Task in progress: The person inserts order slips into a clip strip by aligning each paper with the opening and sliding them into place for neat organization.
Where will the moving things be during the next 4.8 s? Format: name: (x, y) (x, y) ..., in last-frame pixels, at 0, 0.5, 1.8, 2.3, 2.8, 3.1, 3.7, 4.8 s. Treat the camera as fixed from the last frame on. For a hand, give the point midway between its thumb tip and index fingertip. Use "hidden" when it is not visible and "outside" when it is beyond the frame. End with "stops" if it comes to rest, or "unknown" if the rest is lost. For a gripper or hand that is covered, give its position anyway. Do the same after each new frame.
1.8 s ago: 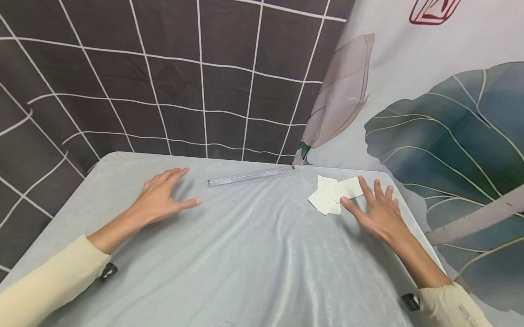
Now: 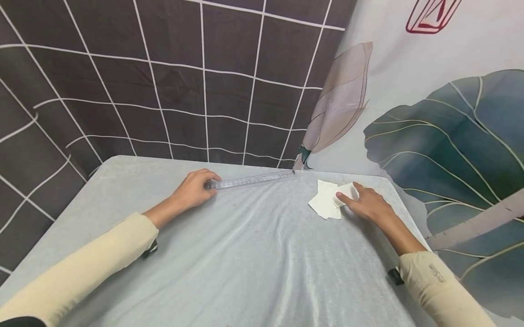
white paper order slip: (343, 193) (341, 194) (341, 194) (343, 196) (352, 201) (354, 202) (350, 204) (327, 193)
right hand: (353, 188) (348, 189) (346, 194) (348, 195) (351, 193) (354, 193) (355, 195) (334, 189)

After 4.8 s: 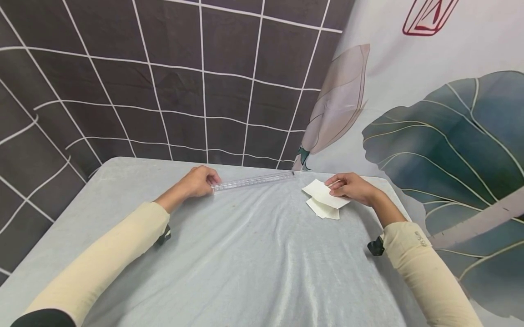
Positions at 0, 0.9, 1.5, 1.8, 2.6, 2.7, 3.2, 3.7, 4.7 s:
white paper order slip: (326, 193) (315, 189) (313, 187) (311, 186) (305, 186) (305, 186) (300, 188) (297, 189) (293, 190)
right hand: (333, 190) (323, 185) (322, 183) (320, 182) (314, 182) (313, 182) (309, 183) (306, 183) (300, 183)

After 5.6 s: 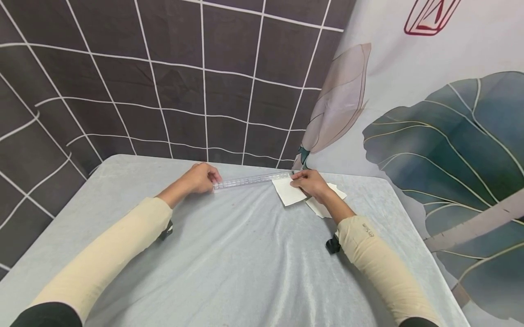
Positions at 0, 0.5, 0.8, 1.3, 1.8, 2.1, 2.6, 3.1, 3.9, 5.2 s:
white paper order slip: (288, 191) (285, 190) (283, 191) (279, 191) (276, 192) (274, 192) (271, 193) (268, 194) (262, 195) (253, 198)
right hand: (295, 181) (292, 181) (291, 182) (285, 183) (283, 184) (281, 184) (278, 185) (276, 186) (272, 186) (262, 188)

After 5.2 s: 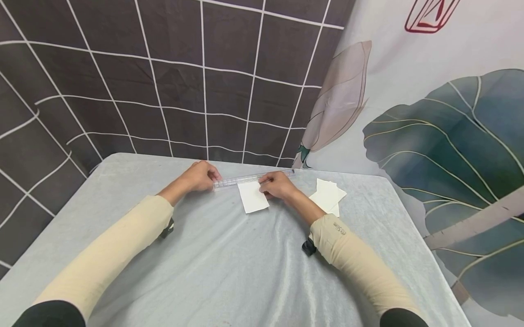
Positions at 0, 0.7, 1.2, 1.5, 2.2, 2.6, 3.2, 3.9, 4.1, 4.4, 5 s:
white paper order slip: (253, 196) (249, 196) (246, 197) (242, 197) (238, 198) (236, 198) (232, 199) stops
right hand: (262, 187) (259, 188) (255, 189) (253, 189) (248, 190) (247, 190) (243, 191) (243, 190) (245, 190) (253, 191) (263, 193)

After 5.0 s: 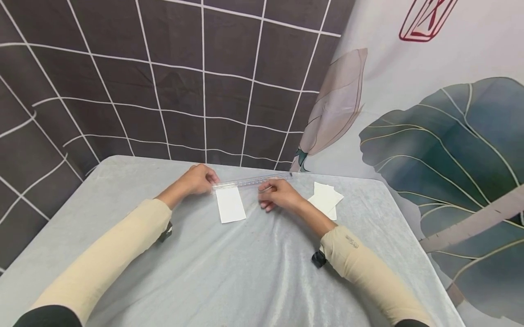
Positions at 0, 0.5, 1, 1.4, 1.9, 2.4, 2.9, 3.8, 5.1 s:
right hand: (262, 195) (275, 199) (294, 198) (306, 196) (316, 198) (325, 203) (336, 209) (337, 206) (329, 195)

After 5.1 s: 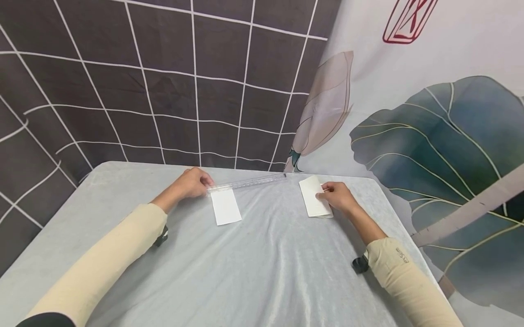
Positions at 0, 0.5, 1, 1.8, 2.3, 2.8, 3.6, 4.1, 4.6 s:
white paper order slip: (314, 197) (308, 193) (303, 191) (299, 188) (296, 188) (294, 188) (291, 189) (288, 190) (286, 190)
right hand: (323, 194) (318, 188) (313, 187) (308, 185) (305, 185) (302, 184) (298, 185) (295, 185) (293, 185)

